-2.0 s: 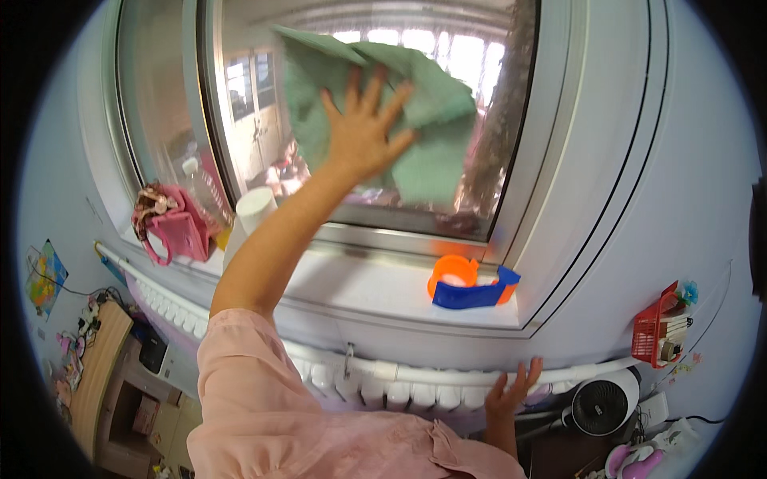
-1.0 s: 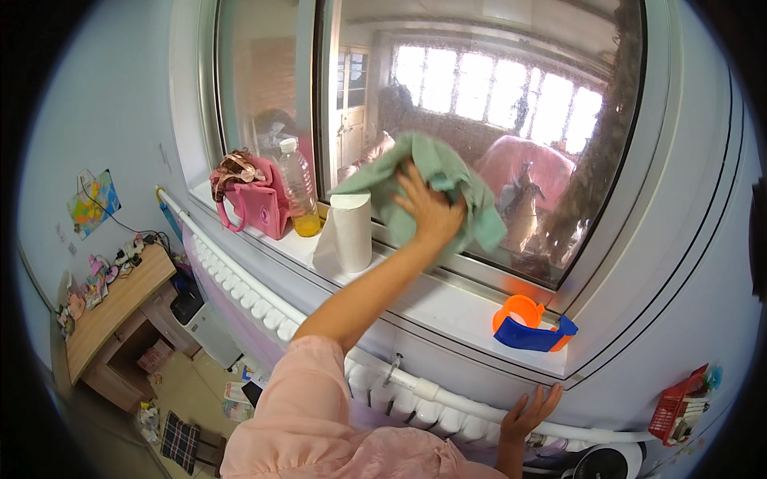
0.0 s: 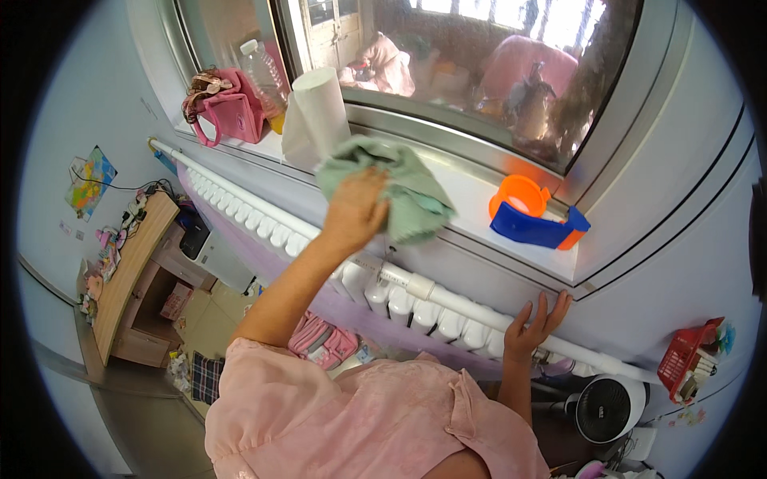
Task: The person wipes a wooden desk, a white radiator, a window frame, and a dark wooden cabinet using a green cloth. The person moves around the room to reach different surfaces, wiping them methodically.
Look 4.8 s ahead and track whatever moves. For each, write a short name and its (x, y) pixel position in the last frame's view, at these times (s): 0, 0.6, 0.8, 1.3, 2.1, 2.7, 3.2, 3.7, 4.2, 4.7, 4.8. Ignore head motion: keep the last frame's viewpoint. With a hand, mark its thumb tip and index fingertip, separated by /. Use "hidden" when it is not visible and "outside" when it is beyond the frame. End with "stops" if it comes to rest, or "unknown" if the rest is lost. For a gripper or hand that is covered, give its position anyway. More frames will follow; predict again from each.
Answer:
green cloth: (388, 187) (342, 246) (246, 219) (243, 185) (314, 200) (213, 179) (292, 222) (356, 252) (241, 192) (216, 209) (225, 211)
left hand: (385, 205)/(386, 182) (333, 245)/(327, 231) (245, 217)/(259, 210) (240, 166)/(251, 161) (319, 197)/(332, 190) (242, 200)/(246, 189) (284, 232)/(283, 206) (359, 276)/(358, 244) (224, 189)/(225, 185) (225, 201)/(218, 204) (232, 202)/(224, 204)
right hand: (533, 305)/(544, 294) (532, 304)/(540, 292) (536, 304)/(544, 292) (544, 303)/(552, 293) (535, 301)/(541, 291) (541, 305)/(546, 295) (546, 304)/(552, 296) (543, 304)/(554, 295) (503, 307)/(511, 296) (513, 314)/(523, 304) (514, 315)/(523, 305)

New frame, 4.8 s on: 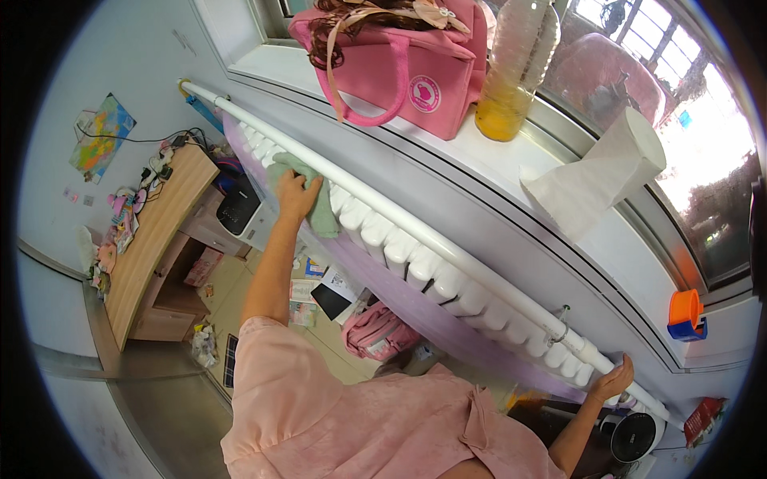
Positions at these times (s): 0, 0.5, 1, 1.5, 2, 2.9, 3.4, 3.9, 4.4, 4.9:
green cloth: (304, 192) (337, 203) (483, 307) (483, 307) (462, 299) (425, 286) (407, 261) (385, 257) (354, 223) (345, 212)
left hand: (317, 181)/(302, 181) (368, 212)/(355, 194) (512, 324)/(506, 304) (502, 326)/(499, 305) (466, 293)/(464, 270) (423, 284)/(426, 262) (403, 249)/(396, 227) (383, 245)/(377, 221) (342, 204)/(333, 186) (329, 190)/(318, 173)

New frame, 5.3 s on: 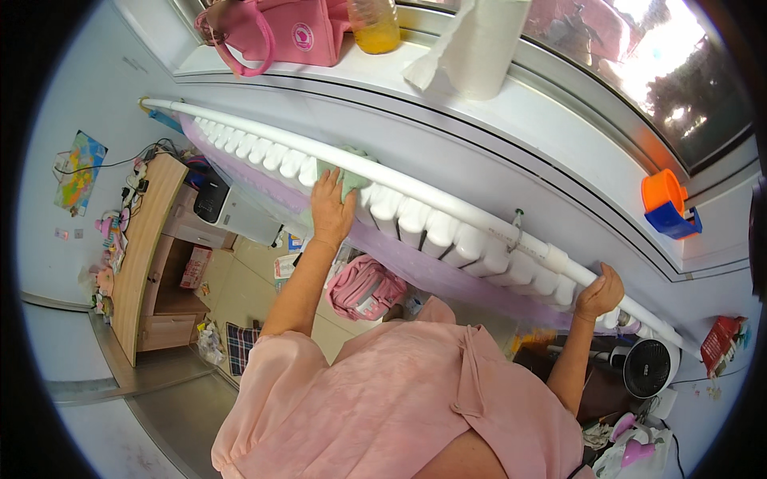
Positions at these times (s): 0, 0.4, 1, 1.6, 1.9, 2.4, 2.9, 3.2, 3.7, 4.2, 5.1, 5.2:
green cloth: (345, 175) (421, 226) (546, 316) (579, 298) (586, 298) (581, 293) (589, 306) (497, 268) (586, 269) (599, 280) (731, 274) (751, 281)
left hand: (350, 190)/(341, 174) (438, 243)/(434, 217) (547, 302)/(546, 305) (470, 185)/(461, 183) (470, 186)/(456, 187) (477, 191)/(461, 195) (479, 194)/(459, 199) (478, 194)/(459, 199) (476, 195)/(458, 200) (461, 187)/(444, 192) (453, 180)/(438, 185) (457, 181)/(440, 186)
right hand: (603, 275)/(605, 264) (600, 271)/(601, 263) (550, 326)/(570, 307) (564, 304)/(578, 300) (588, 293)/(603, 292) (572, 286)/(585, 284) (574, 302)/(586, 295) (493, 277)/(507, 262) (581, 279)/(600, 269) (589, 295)/(605, 283) (726, 254)/(741, 268) unknown

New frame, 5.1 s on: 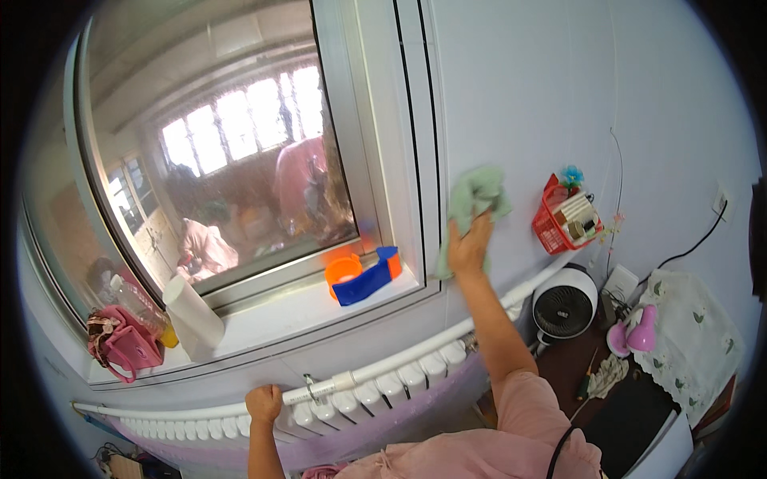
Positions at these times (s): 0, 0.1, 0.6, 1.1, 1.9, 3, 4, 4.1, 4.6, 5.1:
green cloth: (475, 210) (497, 177) (503, 129) (324, 130) (232, 79) (266, 198) (258, 321) (255, 326) (214, 402) (227, 424)
left hand: (274, 384)/(272, 393) (277, 384)/(274, 393) (282, 385)/(281, 394) (286, 384)/(285, 393) (295, 383)/(297, 392) (296, 386)/(297, 394) (277, 458)/(272, 455) (276, 462)/(272, 459) outside outside
right hand: (450, 215)/(478, 192) (473, 176)/(501, 160) (466, 142)/(485, 114) (327, 151)/(319, 137) (230, 113)/(228, 94) (271, 212)/(258, 198) (269, 347)/(255, 332) (267, 352)/(250, 337) (219, 421)/(204, 410) (245, 438)/(235, 435)

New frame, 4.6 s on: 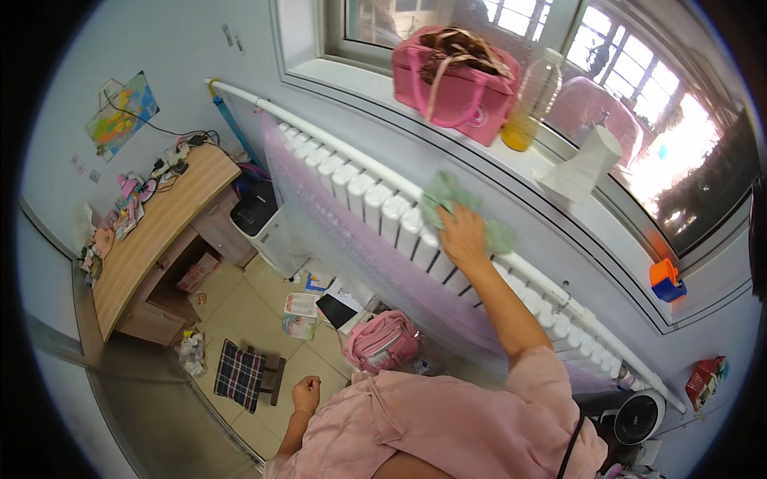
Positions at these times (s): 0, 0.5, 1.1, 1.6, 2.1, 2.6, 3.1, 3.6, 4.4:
green cloth: (461, 213) (435, 235) (358, 169) (376, 180) (348, 172) (338, 42) (334, 69) outside outside
left hand: (317, 379)/(317, 380) (281, 420)/(283, 421) (274, 392)/(277, 393) (216, 365)/(219, 368) (222, 265)/(226, 267) (239, 184)/(243, 183) (235, 120)/(240, 119) (261, 50)/(261, 36) (273, 40)/(268, 25)
right hand: (442, 230)/(440, 209) (437, 261)/(430, 250) (345, 175)/(344, 165) (355, 172)/(359, 171) (331, 167)/(333, 161) (328, 64)/(334, 49) (333, 78)/(343, 79) (400, 8)/outside outside

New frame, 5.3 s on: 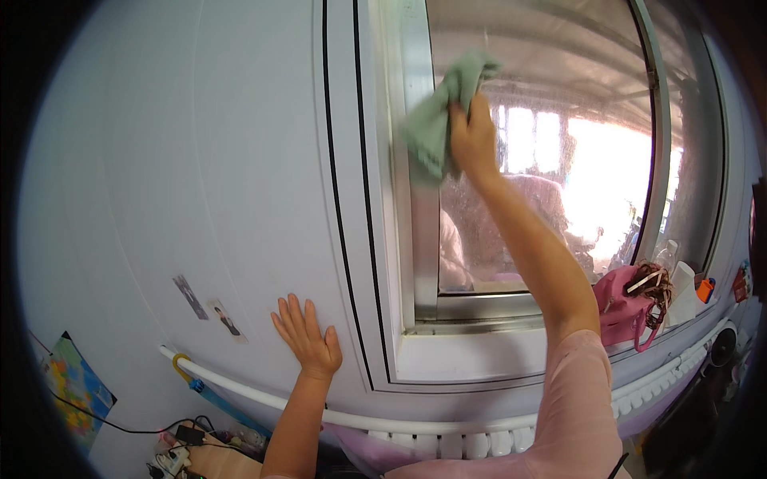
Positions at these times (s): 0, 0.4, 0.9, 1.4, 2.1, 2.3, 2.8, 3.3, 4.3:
green cloth: (446, 114) (396, 67) (458, 139) (450, 287) (520, 331) (524, 334) (429, 343) (314, 368) (244, 212)
right hand: (457, 104)/(456, 94) (397, 77)/(394, 65) (454, 156)/(454, 136) (474, 306)/(469, 301) (515, 349)/(523, 344) (498, 361)/(513, 347) (412, 370)/(422, 361) (348, 416)/(328, 391) (485, 385)/(487, 371)

